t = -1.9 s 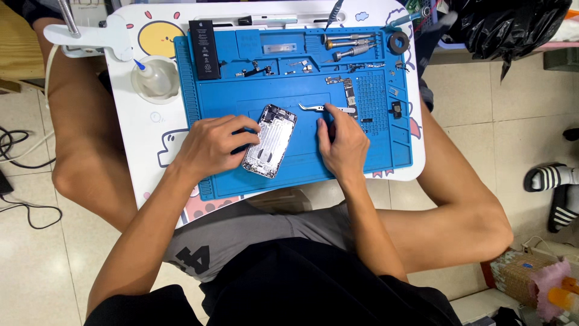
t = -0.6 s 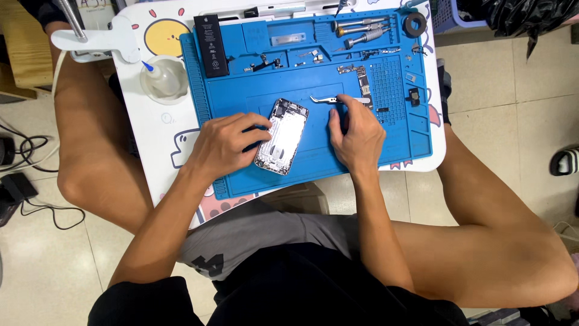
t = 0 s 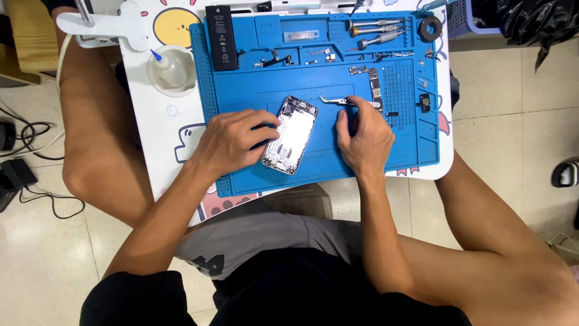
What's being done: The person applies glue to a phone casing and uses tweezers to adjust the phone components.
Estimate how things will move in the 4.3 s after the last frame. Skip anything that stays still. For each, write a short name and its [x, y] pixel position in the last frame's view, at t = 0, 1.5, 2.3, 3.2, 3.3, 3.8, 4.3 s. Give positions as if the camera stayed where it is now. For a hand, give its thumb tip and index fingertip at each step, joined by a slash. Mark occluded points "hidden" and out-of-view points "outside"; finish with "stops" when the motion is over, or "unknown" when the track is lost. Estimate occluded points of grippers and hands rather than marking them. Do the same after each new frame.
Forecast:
curved metal tweezers: [348, 101] [344, 110] [339, 97] [325, 118] [324, 119] [319, 122] [315, 126]
left hand: [267, 136]/[274, 139] [267, 136]/[275, 137] [272, 130]/[278, 129] stops
right hand: [344, 109]/[349, 100] [348, 113]/[348, 108] [340, 98]/[337, 94] [322, 118]/[314, 118] [322, 120]/[313, 122] [316, 123]/[308, 124] [310, 125]/[300, 121]

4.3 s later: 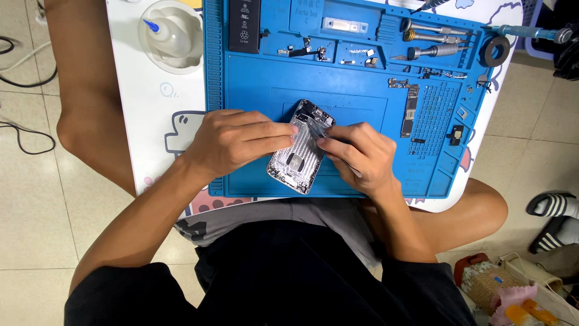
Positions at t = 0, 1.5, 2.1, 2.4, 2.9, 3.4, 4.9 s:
right hand: [331, 151]/[320, 140] [323, 140]/[317, 138] [323, 140]/[317, 138] [326, 138]/[320, 136] stops

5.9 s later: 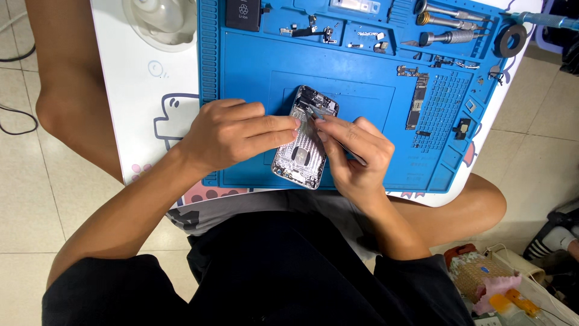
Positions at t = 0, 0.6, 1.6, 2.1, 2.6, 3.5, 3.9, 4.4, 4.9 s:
curved metal tweezers: [337, 139] [344, 131] [349, 130] [342, 138] [335, 142] stops
right hand: [324, 128]/[315, 125] [326, 120]/[321, 114] [335, 118]/[327, 114] [328, 128]/[319, 125] [325, 129]/[313, 129] [325, 131]/[315, 129] [322, 130]/[312, 131] stops

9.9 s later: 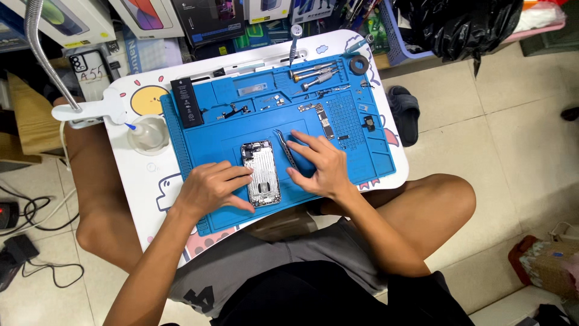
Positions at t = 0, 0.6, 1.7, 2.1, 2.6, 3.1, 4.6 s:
silver phone casing: [261, 173] [262, 169] [264, 169] [263, 170] [262, 172] [264, 169] [260, 158]
curved metal tweezers: [288, 152] [291, 151] [291, 151] [291, 151] [291, 151] [291, 151] [297, 136]
left hand: [257, 210]/[247, 182] [259, 202]/[247, 179] [258, 202]/[247, 177] [254, 206]/[248, 177] [258, 204]/[247, 180] [261, 208]/[249, 182] [258, 167]/[247, 133]
right hand: [287, 168]/[286, 144] [476, 206]/[446, 190] [503, 227]/[482, 208] [492, 211]/[471, 196] [436, 158]/[413, 152] [447, 129]/[441, 125] [283, 146]/[286, 136]

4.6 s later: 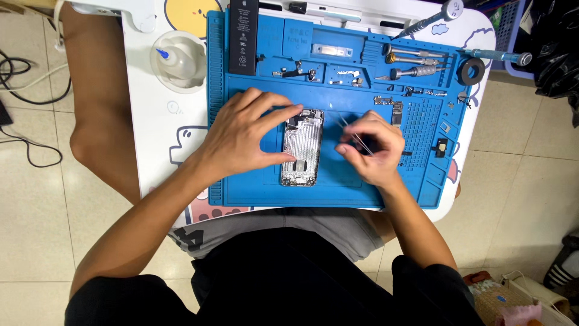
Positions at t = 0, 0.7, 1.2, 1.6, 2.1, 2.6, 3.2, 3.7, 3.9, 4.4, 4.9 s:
curved metal tweezers: [356, 138] [329, 146] [323, 143] [318, 139] [319, 139] [312, 140] [312, 137] [314, 138] stops
left hand: [295, 156]/[296, 111] [290, 156]/[295, 110] [290, 150]/[295, 108] [293, 143]/[293, 112] [293, 142]/[293, 110] [294, 143]/[292, 109] [296, 137]/[296, 105] [291, 127]/[295, 104] [286, 126]/[295, 104] [289, 119]/[295, 104] [289, 118]/[294, 103]
right hand: [334, 144]/[342, 131] [319, 141]/[314, 140] [317, 134]/[314, 136] [310, 136]/[311, 134] [310, 134]/[312, 131] [304, 135]/[308, 132] [299, 131]/[307, 136] [303, 132]/[309, 134] stops

